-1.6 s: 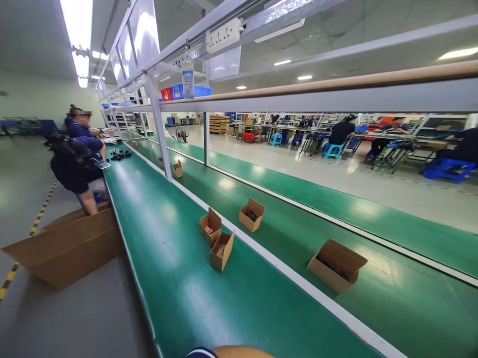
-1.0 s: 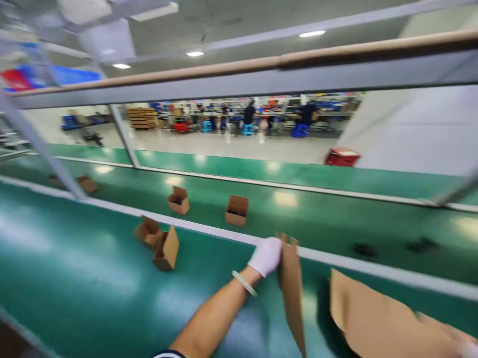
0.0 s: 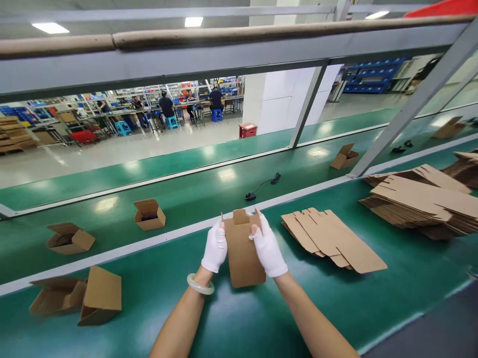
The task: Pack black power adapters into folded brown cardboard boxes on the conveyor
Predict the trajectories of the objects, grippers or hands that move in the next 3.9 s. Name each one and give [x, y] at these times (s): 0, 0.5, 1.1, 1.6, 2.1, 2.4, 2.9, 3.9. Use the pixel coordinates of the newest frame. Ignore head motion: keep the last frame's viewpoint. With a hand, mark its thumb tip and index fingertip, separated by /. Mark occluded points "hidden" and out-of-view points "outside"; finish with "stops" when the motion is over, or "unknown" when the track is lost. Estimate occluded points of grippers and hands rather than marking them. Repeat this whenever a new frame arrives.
brown cardboard box: [243, 250] [245, 244] [247, 260] [258, 278] [254, 251] [252, 249] [250, 262] [243, 228]
left hand: [224, 220]/[234, 219] [250, 239]/[242, 219] [249, 250]/[248, 224] [263, 261]/[264, 235] [256, 249]/[249, 227] [252, 250]/[243, 238] [253, 259]/[247, 238] [213, 214]/[218, 215]
right hand: [253, 225]/[253, 209] [253, 220]/[250, 210] [250, 227]/[252, 237] [264, 224]/[258, 224] [266, 227]/[255, 218] [272, 218]/[244, 218] [259, 240]/[246, 228] [230, 236]/[221, 235]

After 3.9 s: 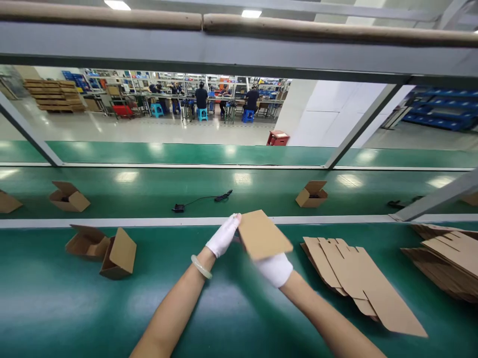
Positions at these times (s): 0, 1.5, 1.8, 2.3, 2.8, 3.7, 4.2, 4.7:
brown cardboard box: [261, 237] [292, 241] [292, 241] [291, 246] [290, 243] [297, 245] [277, 225] [261, 197]
black power adapter with cord: [202, 201] [208, 197] [244, 220] [299, 231] [290, 239] [290, 247] [276, 228] [260, 200]
left hand: [237, 214]/[240, 215] [193, 192]/[194, 192] [237, 218]/[235, 210] [277, 238]/[279, 222] [274, 236]/[278, 227] [280, 245]/[279, 237] [258, 219]/[257, 215] [254, 201]/[246, 195]
right hand: [249, 241]/[239, 237] [219, 194]/[215, 195] [244, 211]/[245, 216] [297, 228]/[292, 229] [285, 248]/[279, 241] [280, 249]/[278, 250] [325, 239]/[317, 236] [363, 240]/[364, 241]

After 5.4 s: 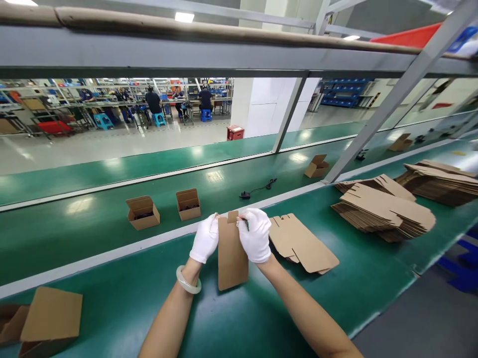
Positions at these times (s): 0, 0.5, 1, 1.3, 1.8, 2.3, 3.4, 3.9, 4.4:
brown cardboard box: [232, 251] [221, 259] [234, 248] [232, 255] [230, 264] hidden [217, 222] [217, 222] [224, 226]
black power adapter with cord: [257, 190] [257, 190] [257, 190] [257, 190] [257, 190] [257, 190] [146, 209] [195, 222] [235, 210]
left hand: [218, 214]/[225, 221] [231, 235]/[228, 209] [237, 248]/[230, 236] [239, 250]/[231, 235] [239, 251]/[235, 238] unknown
right hand: [242, 217]/[240, 218] [225, 237]/[230, 240] [251, 221]/[239, 210] [243, 231]/[231, 219] [237, 236]/[231, 232] unknown

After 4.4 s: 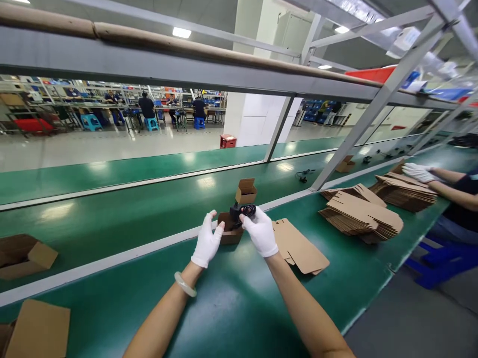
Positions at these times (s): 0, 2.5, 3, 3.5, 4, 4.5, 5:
brown cardboard box: [229, 229] hidden outside stops
black power adapter with cord: [242, 213] hidden [116, 246] [116, 246] [116, 246] [116, 246] hidden
brown cardboard box: hidden [302, 252] [294, 249] [265, 251] [228, 255] [224, 247] [228, 254]
flat brown cardboard box blank: hidden hidden hidden [244, 239] [264, 251] stops
right hand: [239, 214]/[239, 212] [295, 226]/[299, 223] [283, 227]/[286, 226] [266, 233]/[264, 229] [242, 228]/[245, 214] [229, 220]/[230, 221] [248, 220]/[239, 211]

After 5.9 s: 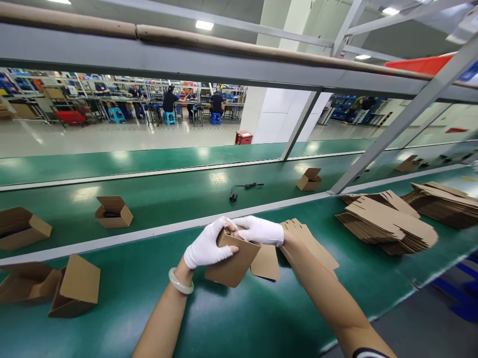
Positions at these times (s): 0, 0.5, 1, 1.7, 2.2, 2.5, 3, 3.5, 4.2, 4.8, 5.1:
brown cardboard box: [233, 259] [229, 222] [234, 222] [239, 224] [239, 224] [239, 224] [240, 227] [242, 225] [238, 223] [190, 202] [171, 201]
black power adapter with cord: [243, 190] [243, 190] [224, 187] [194, 180] hidden [237, 240] [253, 213] hidden hidden [197, 201] [176, 201]
left hand: [236, 244]/[231, 230] [217, 208]/[223, 216] [218, 203]/[212, 199] [186, 179]/[196, 177] [176, 191]/[186, 189] [217, 218]/[215, 212] [231, 220]/[226, 207] [233, 228]/[236, 216] [231, 224]/[232, 213] [182, 200]/[183, 197] [164, 200]/[164, 196]

